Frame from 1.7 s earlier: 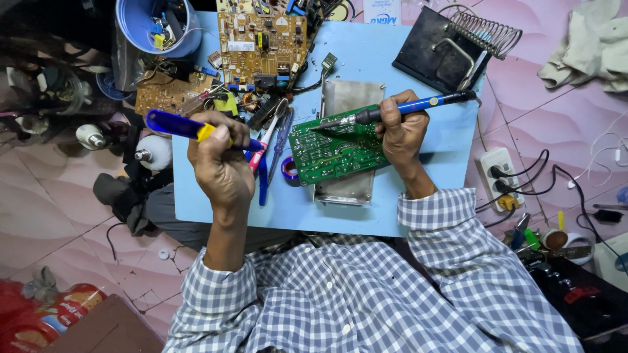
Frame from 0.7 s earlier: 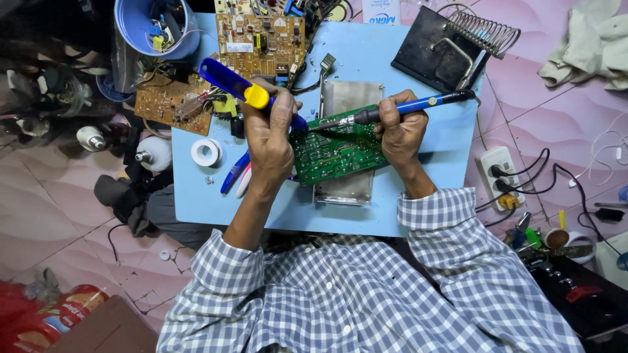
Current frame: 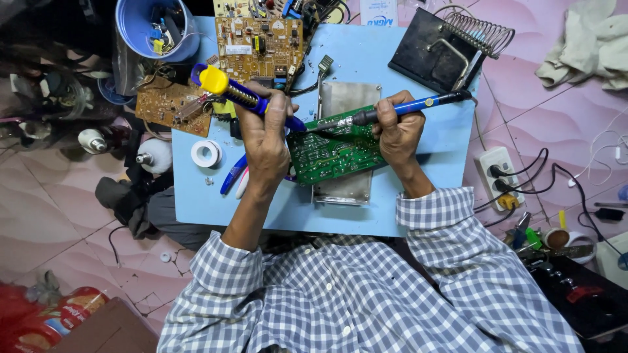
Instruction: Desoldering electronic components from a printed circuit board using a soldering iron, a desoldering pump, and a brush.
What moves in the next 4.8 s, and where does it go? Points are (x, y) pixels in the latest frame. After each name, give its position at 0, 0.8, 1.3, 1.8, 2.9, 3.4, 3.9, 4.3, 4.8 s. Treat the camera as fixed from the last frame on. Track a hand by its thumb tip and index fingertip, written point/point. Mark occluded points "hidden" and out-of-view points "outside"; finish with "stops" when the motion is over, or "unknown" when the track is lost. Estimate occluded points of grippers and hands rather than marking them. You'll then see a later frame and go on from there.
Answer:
blue and yellow desoldering pump: (249, 99) (219, 135) (220, 135) (222, 133) (222, 133) (220, 133) (197, 132) (200, 141) (205, 138)
left hand: (277, 100)/(269, 91) (243, 127)/(228, 121) (243, 126)/(230, 121) (245, 124)/(230, 120) (243, 124)/(230, 119) (242, 125)/(229, 119) (208, 129)/(212, 121) (161, 151)/(219, 140) (192, 134)/(221, 138)

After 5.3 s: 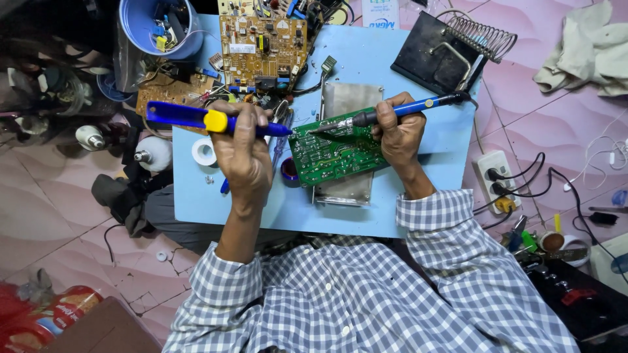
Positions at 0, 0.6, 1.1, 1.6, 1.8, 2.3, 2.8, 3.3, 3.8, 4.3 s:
blue and yellow desoldering pump: (219, 122) (258, 121) (226, 116) (276, 67) (276, 66) (283, 104) (281, 112) (272, 100) (276, 112) (282, 135)
blue-handled soldering iron: (391, 113) (392, 113) (395, 111) (404, 104) (407, 100) (409, 98) (395, 81) (380, 87) (380, 97) (399, 99)
green circuit board: (339, 148) (339, 148) (339, 148) (339, 148) (339, 148) (340, 137) (335, 139) (332, 132) (332, 132) (338, 132)
left hand: (241, 119)/(235, 109) (287, 119)/(279, 114) (260, 108)/(252, 103) (288, 82)/(269, 57) (275, 80)/(268, 62) (303, 109)/(287, 109) (301, 125)/(300, 125) (295, 116)/(297, 114) (297, 127)/(302, 123) (305, 168)/(300, 153)
right hand: (381, 100)/(378, 113) (383, 101)/(379, 112) (399, 97)/(388, 105) (410, 98)/(402, 98) (408, 103)/(407, 89) (409, 108)/(416, 86) (378, 87)/(384, 76) (346, 135)/(366, 93) (345, 125)/(367, 100) (356, 133)/(384, 124)

